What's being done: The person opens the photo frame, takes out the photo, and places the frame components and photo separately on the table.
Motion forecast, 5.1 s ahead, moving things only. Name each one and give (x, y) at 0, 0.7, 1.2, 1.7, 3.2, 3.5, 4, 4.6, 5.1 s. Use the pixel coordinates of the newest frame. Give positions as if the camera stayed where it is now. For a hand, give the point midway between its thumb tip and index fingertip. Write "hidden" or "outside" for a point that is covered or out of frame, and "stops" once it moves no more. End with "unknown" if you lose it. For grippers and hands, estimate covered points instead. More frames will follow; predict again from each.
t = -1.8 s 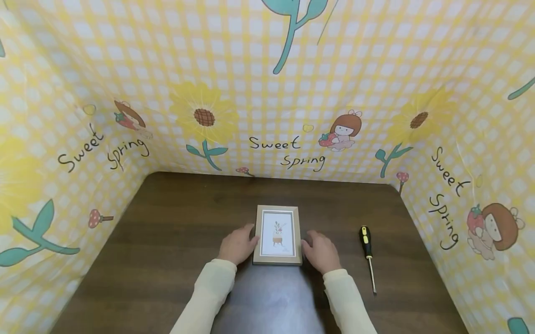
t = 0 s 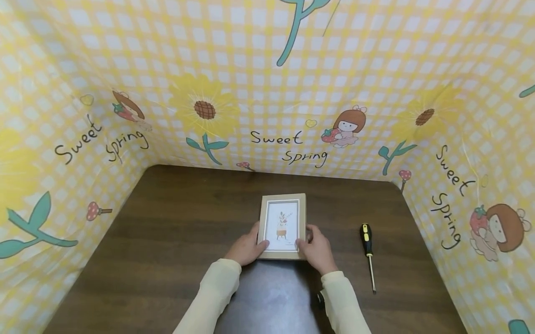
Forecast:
left hand: (254, 230) (257, 227) (259, 221) (267, 221) (252, 216) (247, 209) (246, 206) (249, 212) (253, 221)
right hand: (293, 231) (288, 227) (286, 235) (265, 242) (284, 228) (285, 231) (287, 231) (288, 233) (289, 238)

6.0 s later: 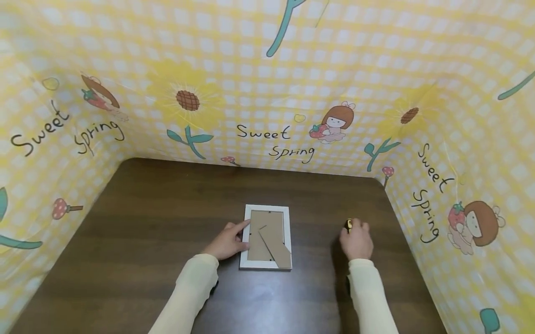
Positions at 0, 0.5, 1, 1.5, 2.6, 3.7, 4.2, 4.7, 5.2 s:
black and yellow screwdriver: (349, 228) (345, 246) (318, 222) (286, 225) (285, 233) (275, 226) (275, 225) (267, 224) (257, 224)
right hand: (336, 224) (334, 232) (323, 210) (290, 221) (282, 237) (270, 223) (268, 218) (257, 218) (243, 217)

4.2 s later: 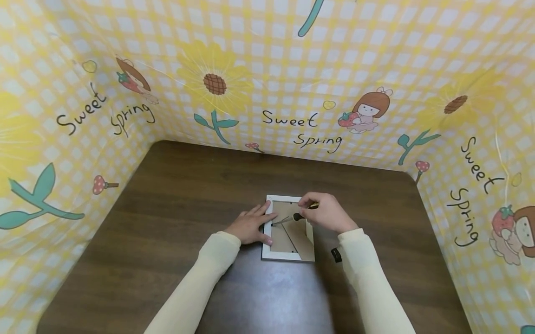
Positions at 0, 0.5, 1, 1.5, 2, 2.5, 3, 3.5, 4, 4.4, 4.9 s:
black and yellow screwdriver: (297, 216) (290, 215) (279, 214) (282, 214) (275, 213) (294, 210) (312, 217) (301, 228) (299, 227) (298, 226) (298, 223)
right hand: (290, 209) (279, 208) (265, 206) (270, 205) (264, 203) (284, 199) (304, 217) (294, 232) (292, 232) (291, 231) (288, 223)

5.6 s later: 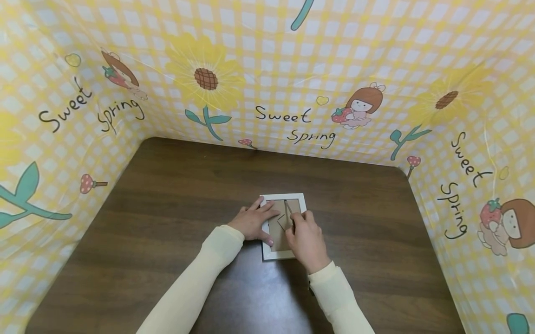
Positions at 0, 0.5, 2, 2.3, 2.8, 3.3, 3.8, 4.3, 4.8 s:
black and yellow screwdriver: (293, 220) (294, 208) (289, 192) (289, 190) (289, 190) (304, 197) (298, 209) stops
right hand: (283, 221) (284, 206) (273, 171) (273, 168) (276, 169) (295, 180) (288, 184) (287, 182) (285, 180)

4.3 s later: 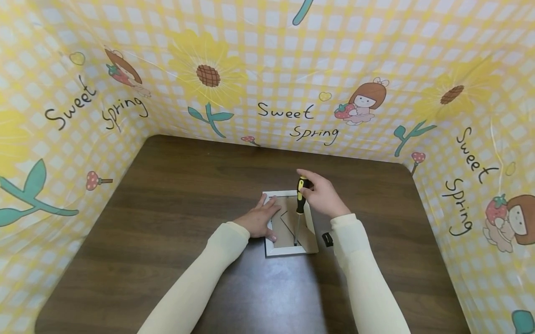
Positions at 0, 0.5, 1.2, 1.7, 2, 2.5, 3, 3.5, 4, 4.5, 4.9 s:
black and yellow screwdriver: (300, 207) (298, 207) (295, 208) (297, 206) (296, 205) (294, 207) (298, 209) (302, 221) (302, 229) (301, 234) (310, 206)
right hand: (289, 179) (288, 177) (283, 178) (284, 176) (284, 175) (278, 182) (281, 191) (288, 205) (290, 215) (293, 221) (303, 197)

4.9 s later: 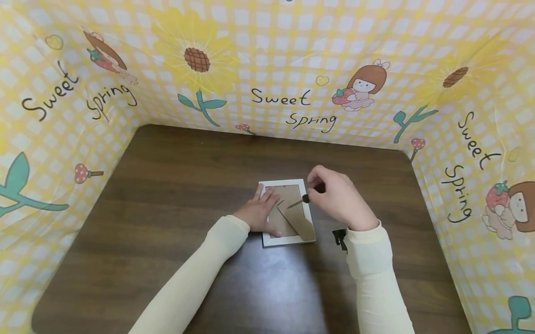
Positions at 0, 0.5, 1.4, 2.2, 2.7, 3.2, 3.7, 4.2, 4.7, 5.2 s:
wooden photo frame: (285, 212) (285, 212) (285, 215) (278, 221) stops
black and yellow screwdriver: (307, 198) (320, 203) (311, 199) (303, 196) (302, 194) (299, 192) (300, 192) (296, 191) (292, 191) (288, 193)
right hand: (299, 189) (312, 191) (299, 191) (290, 174) (288, 168) (284, 166) (285, 166) (282, 167) (274, 166) (268, 171)

